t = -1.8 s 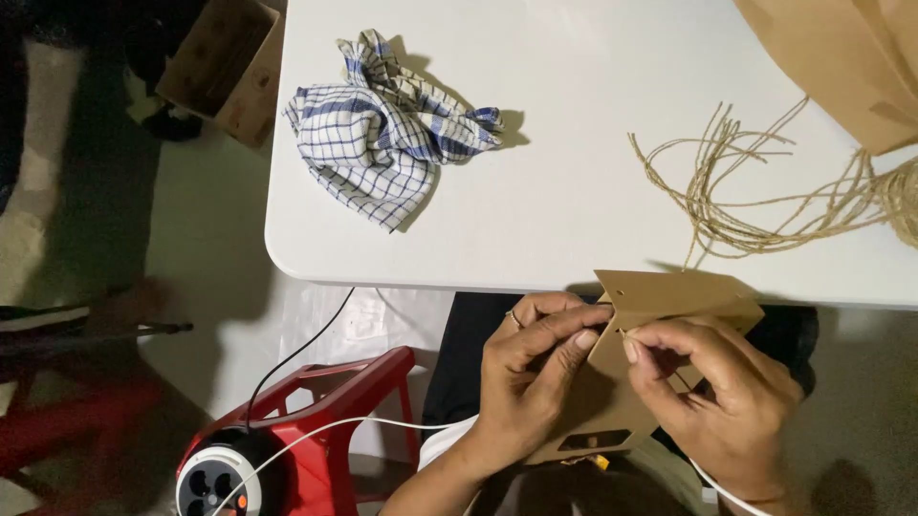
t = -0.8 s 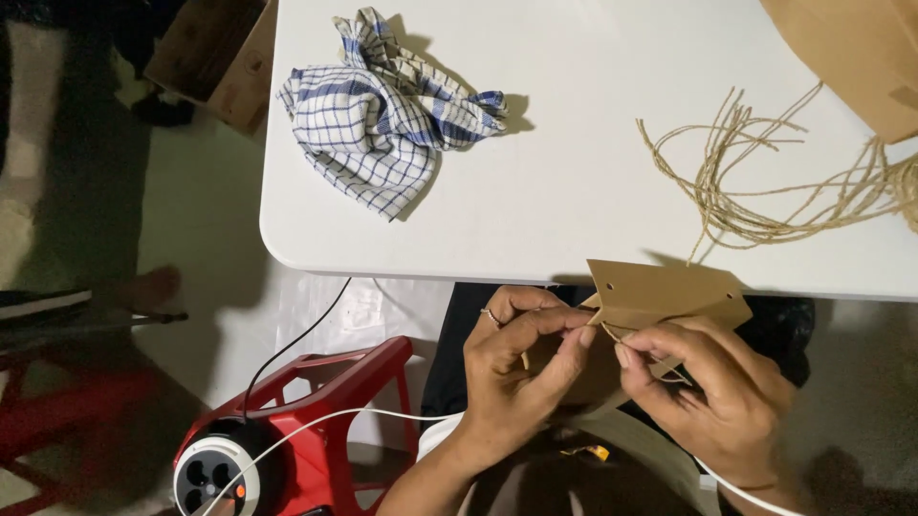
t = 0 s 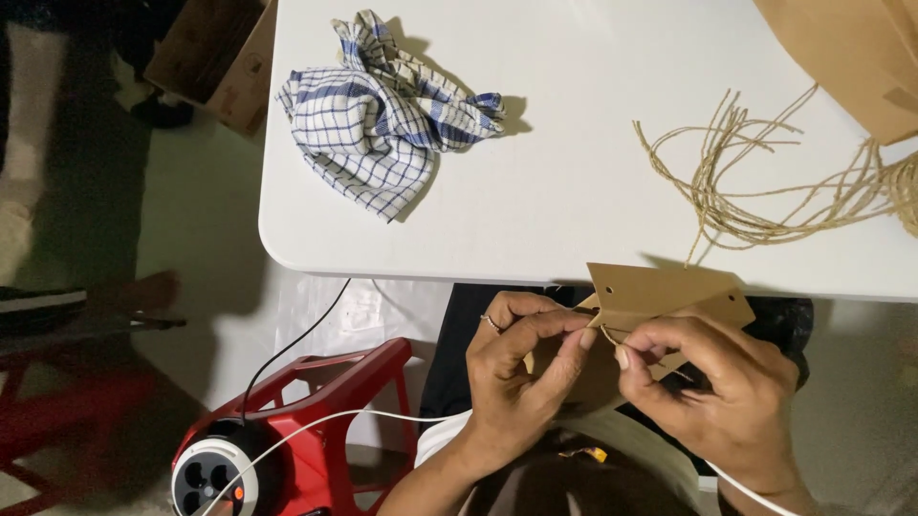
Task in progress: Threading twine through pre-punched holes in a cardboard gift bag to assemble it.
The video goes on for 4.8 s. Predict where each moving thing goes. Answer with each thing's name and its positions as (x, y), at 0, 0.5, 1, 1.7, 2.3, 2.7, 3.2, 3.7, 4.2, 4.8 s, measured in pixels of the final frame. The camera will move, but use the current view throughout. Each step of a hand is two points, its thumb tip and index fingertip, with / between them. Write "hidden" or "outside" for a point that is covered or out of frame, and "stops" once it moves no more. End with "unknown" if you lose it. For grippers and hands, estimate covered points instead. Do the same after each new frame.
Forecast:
brown cardboard gift bag: (631, 337) (623, 344) (626, 338) (623, 362) (621, 335) (609, 348) (606, 372) (609, 335) (638, 302) (613, 338)
piece of jute twine: (611, 337) (611, 327) (608, 333) (597, 329) (598, 335) (617, 337) (622, 357) (620, 328) (639, 330) (632, 302)
left hand: (590, 334)/(586, 319) (567, 324)/(579, 306) (574, 322)/(578, 316) (597, 355)/(561, 309) (569, 326)/(572, 308) (529, 329)/(529, 309) (524, 347)/(518, 345) (521, 326)/(510, 317) (533, 326)/(524, 326) (554, 313)/(542, 301)
right hand: (624, 340)/(631, 352) (621, 329)/(628, 330) (599, 341)/(628, 332) (615, 326)/(623, 319) (608, 358)/(618, 339) (666, 362)/(698, 288) (663, 375)/(678, 324) (679, 336)/(711, 285) (709, 305)/(753, 283) (684, 304)/(705, 289)

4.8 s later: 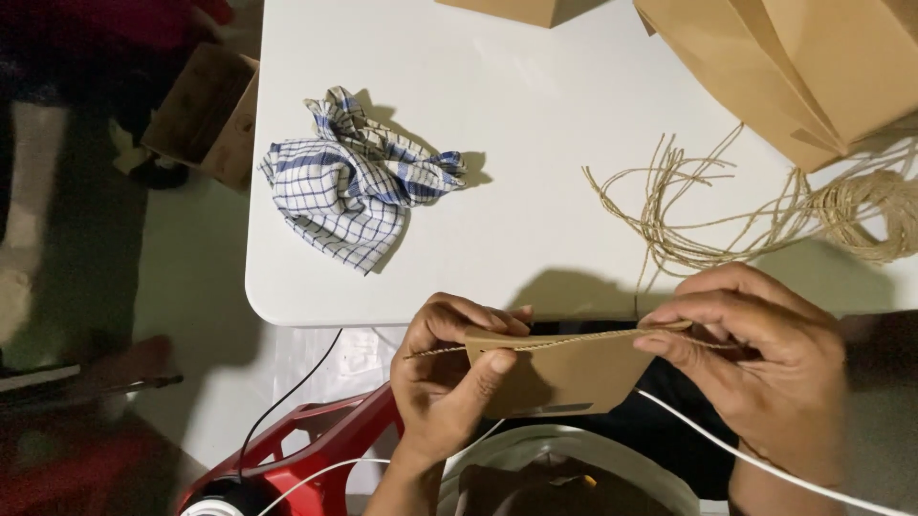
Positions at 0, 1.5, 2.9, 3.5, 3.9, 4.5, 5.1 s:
brown cardboard gift bag: (567, 373) (584, 364) (541, 364) (531, 366) (541, 375) (555, 372) (561, 382)
piece of jute twine: (581, 338) (652, 328) (719, 379) (617, 348) (652, 381) (645, 387) (625, 359)
left hand: (508, 354)/(498, 344) (568, 307)/(604, 308) (525, 292)/(542, 280) (500, 308)/(531, 302) (501, 319)/(540, 307) (514, 313)/(559, 300) (537, 317)/(571, 320)
right hand: (632, 336)/(648, 320) (625, 354)/(646, 304) unknown

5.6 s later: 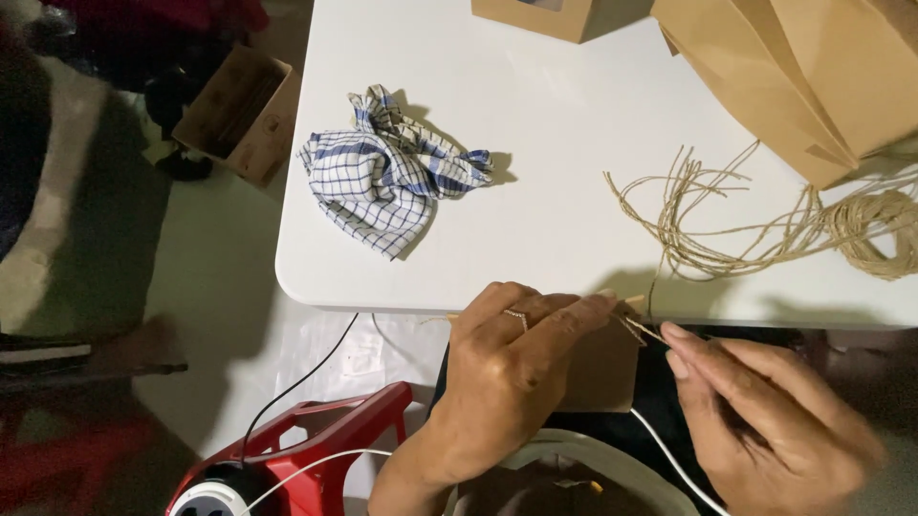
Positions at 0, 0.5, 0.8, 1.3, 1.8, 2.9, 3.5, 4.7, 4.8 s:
brown cardboard gift bag: (588, 365) (596, 366) (596, 367) (594, 371) (604, 371) (604, 365) (607, 363) (613, 366) (621, 382)
left hand: (552, 309)/(608, 296) (566, 304)/(610, 292) (567, 307)/(607, 294) (563, 310)/(609, 301) (575, 318)/(620, 305) (572, 315)/(616, 305) (580, 317)/(621, 306) (600, 337)/(631, 320) (628, 358)/(639, 335)
right hand: (684, 346)/(675, 328) (677, 344)/(694, 336) (675, 343)/(687, 341) (674, 348)/(688, 345) (676, 354)/(685, 349) (673, 355)/(678, 361) (661, 345)/(670, 345) (651, 344)/(654, 351) (655, 359)/(676, 359)

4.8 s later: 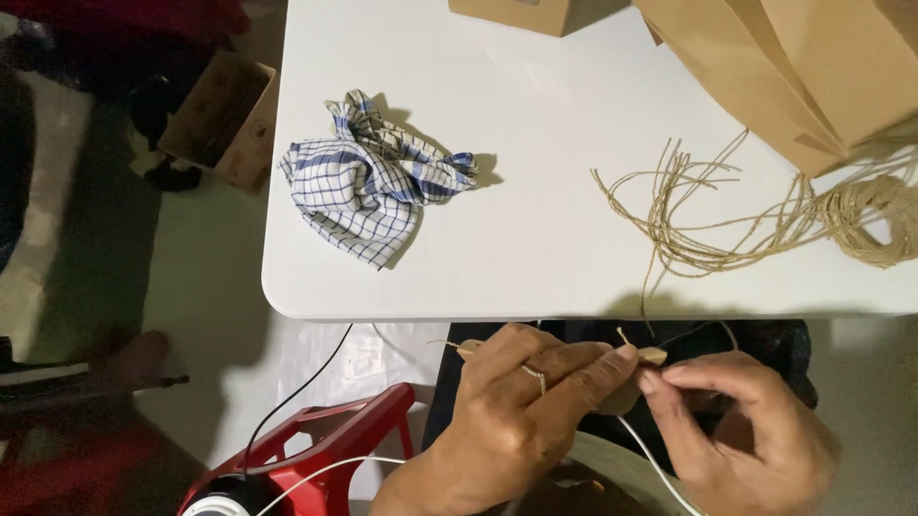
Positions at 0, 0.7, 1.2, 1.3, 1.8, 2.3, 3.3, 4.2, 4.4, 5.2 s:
brown cardboard gift bag: (610, 394) (542, 366) (565, 367) (567, 367) (524, 360) (588, 387) (580, 409) (624, 413) (594, 408) (567, 367)
piece of jute twine: (631, 350) (640, 380) (652, 402) (654, 408) (688, 424) (616, 375) (580, 415) (663, 478) (643, 498) (638, 458)
left hand: (616, 369)/(626, 345) (633, 408)/(652, 397) (647, 423)/(653, 418) (649, 428)/(656, 424) (658, 403)/(669, 404) (526, 379)/(495, 345) (521, 361)/(513, 345) (562, 430)/(581, 417) (566, 433)/(592, 419) (578, 423)/(584, 411)
right hand: (647, 364)/(667, 364) (657, 421)/(646, 392) (675, 416)/(669, 415) (679, 419)/(676, 418) (654, 423)/(649, 371) (667, 401)/(667, 384) (637, 441)/(656, 448) (709, 456)/(703, 401) (869, 440)/(786, 385) (649, 430)/(637, 428)

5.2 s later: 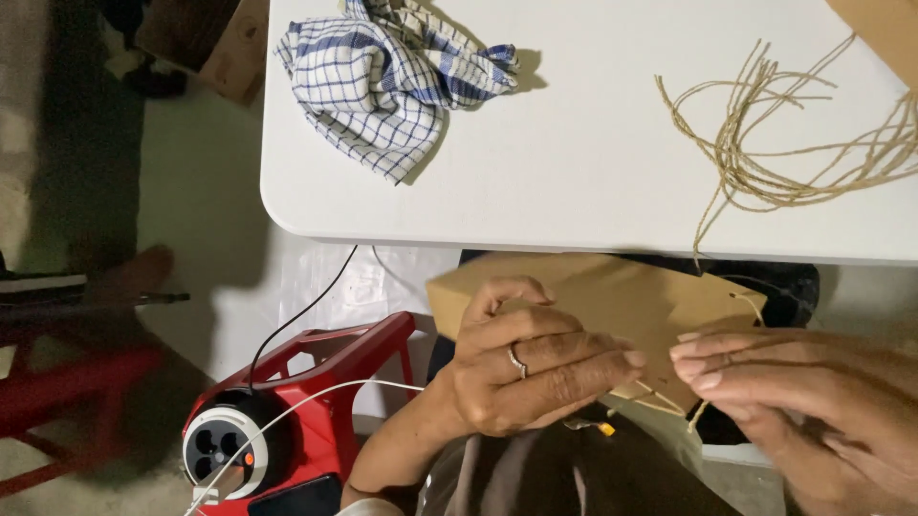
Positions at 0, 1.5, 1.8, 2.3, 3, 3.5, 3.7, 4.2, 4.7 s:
brown cardboard gift bag: (617, 308) (599, 340) (607, 347) (608, 350) (630, 373) (618, 362) (617, 362) (603, 370) (616, 369)
piece of jute twine: (696, 413) (648, 401) (649, 399) (650, 357) (667, 362) (640, 358) (627, 358) (639, 351) (641, 350)
left hand: (627, 371)/(638, 359) (618, 382)/(632, 367) (617, 380)/(639, 366) (605, 357)/(628, 339) (605, 351)/(640, 330) (604, 316)/(610, 311) (581, 312)/(589, 310) (567, 308)/(572, 303) (575, 318)/(576, 266)
right hand: (708, 383)/(694, 380) (695, 387)/(663, 369) (692, 398)/(666, 381) (676, 371)/(650, 337) (674, 340)/(652, 317) (655, 331)/(644, 309) (652, 325)/(641, 306) (635, 327)/(633, 313) (638, 324)/(643, 313)

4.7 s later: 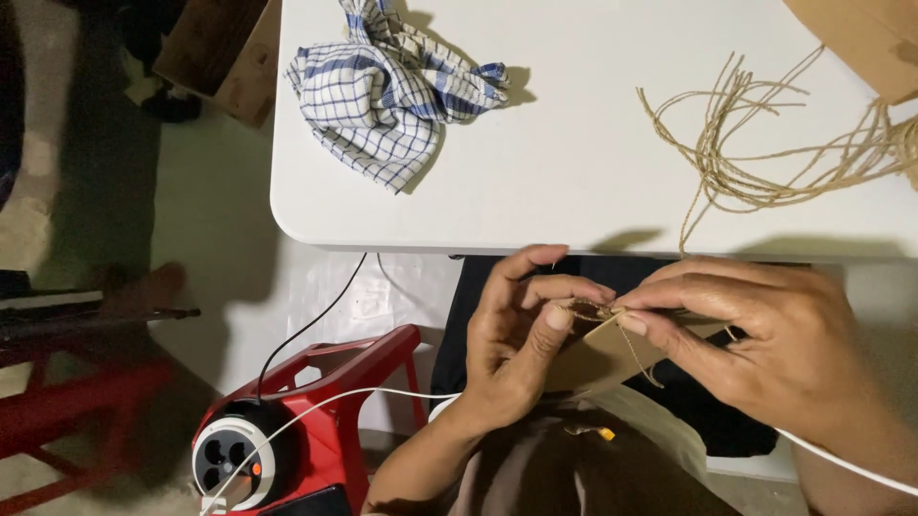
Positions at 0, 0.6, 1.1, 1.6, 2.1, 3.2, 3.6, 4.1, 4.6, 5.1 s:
brown cardboard gift bag: (602, 358) (609, 358) (609, 356) (587, 331) (578, 306) (576, 306) (603, 298) (626, 315) (615, 309) (639, 306)
piece of jute twine: (625, 340) (630, 340) (654, 356) (726, 374) (721, 361) (680, 376) (792, 351) (823, 318) (820, 335) (832, 293)
left hand: (562, 310)/(564, 264) (586, 317)/(604, 288) (590, 301)/(600, 298) (471, 256)/(473, 251) (448, 234)/(452, 236) (464, 233)/(465, 234) (497, 227)/(502, 231) (510, 240)/(506, 233) (483, 223)/(483, 222) (529, 239)/(525, 226)
right hand: (623, 316)/(627, 306) (626, 316)/(635, 306) (624, 310)/(630, 299) (767, 325)/(737, 268) (708, 324)/(727, 259) (694, 353)/(694, 295) (706, 296)/(744, 268) (755, 286)/(791, 255) (734, 275)/(770, 253) (775, 261)/(805, 241)

